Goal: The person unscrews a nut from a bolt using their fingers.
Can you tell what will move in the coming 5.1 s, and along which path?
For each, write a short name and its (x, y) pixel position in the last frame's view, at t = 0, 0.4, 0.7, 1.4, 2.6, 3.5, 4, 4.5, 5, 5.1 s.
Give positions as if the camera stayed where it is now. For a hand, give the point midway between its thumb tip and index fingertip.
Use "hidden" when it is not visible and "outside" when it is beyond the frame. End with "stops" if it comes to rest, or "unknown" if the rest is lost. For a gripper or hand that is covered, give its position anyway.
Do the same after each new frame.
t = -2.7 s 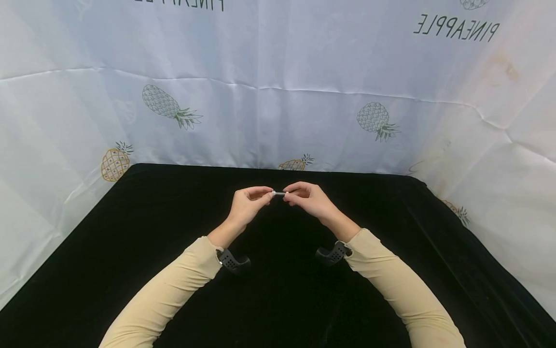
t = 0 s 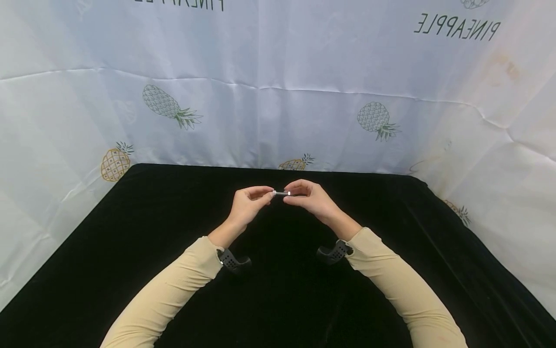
silver bolt: (279, 193) (279, 193) (280, 193) (280, 194) (279, 193) (272, 198) (271, 204) (270, 208) stops
small silver nut: (288, 193) (287, 194) (289, 194) (289, 195) (290, 194) (296, 200) (299, 206) (300, 212) stops
left hand: (272, 193) (272, 193) (272, 193) (273, 193) (271, 193) (264, 197) (264, 204) (263, 208) stops
right hand: (285, 195) (285, 194) (286, 194) (286, 194) (288, 196) (295, 202) (297, 209) (299, 214) stops

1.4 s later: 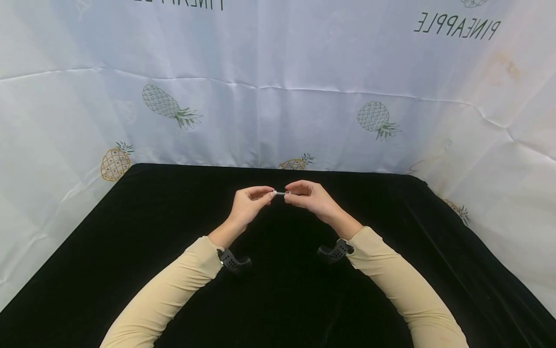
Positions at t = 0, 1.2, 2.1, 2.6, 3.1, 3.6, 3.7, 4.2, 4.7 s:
silver bolt: (280, 193) (279, 193) (272, 198) (271, 204) (270, 208) (270, 211) (270, 211) (269, 213) (268, 216)
small silver nut: (288, 194) (290, 194) (296, 200) (299, 206) (300, 212) (297, 214) stops
left hand: (273, 193) (271, 193) (264, 197) (264, 203) (263, 207) (263, 210) (263, 210) (263, 212) (262, 216)
right hand: (286, 193) (288, 196) (295, 202) (297, 209) (299, 214) (298, 217) stops

